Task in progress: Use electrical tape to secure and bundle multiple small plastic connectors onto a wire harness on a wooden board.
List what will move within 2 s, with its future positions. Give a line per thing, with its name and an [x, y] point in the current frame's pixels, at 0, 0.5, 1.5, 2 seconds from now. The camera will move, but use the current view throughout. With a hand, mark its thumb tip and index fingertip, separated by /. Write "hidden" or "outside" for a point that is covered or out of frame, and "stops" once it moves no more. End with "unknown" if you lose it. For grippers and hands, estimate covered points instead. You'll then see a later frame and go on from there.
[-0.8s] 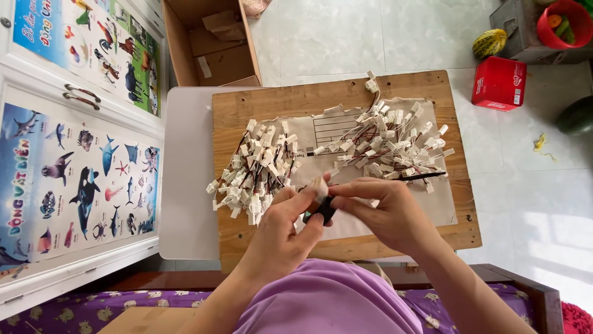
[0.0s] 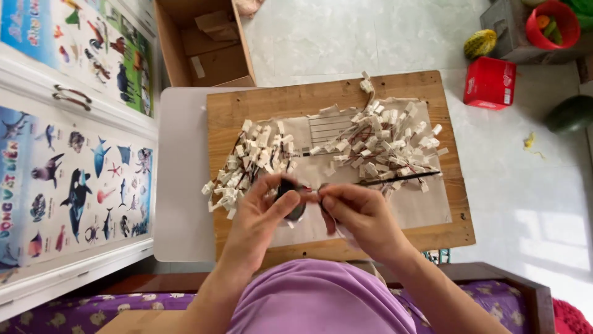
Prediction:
black electrical tape roll: [291, 199] [266, 173] [302, 166] [283, 194]
wire harness with white connectors: [318, 198] [302, 199] stops
wire harness with white connectors: hidden hidden [327, 169] [306, 195]
left hand: [298, 198]/[300, 192] [291, 179]/[272, 163] [325, 176]/[310, 162] [296, 194]/[288, 182]
right hand: [329, 201]/[319, 200] [327, 185]/[313, 174] [334, 180]/[332, 171] [317, 198]/[315, 192]

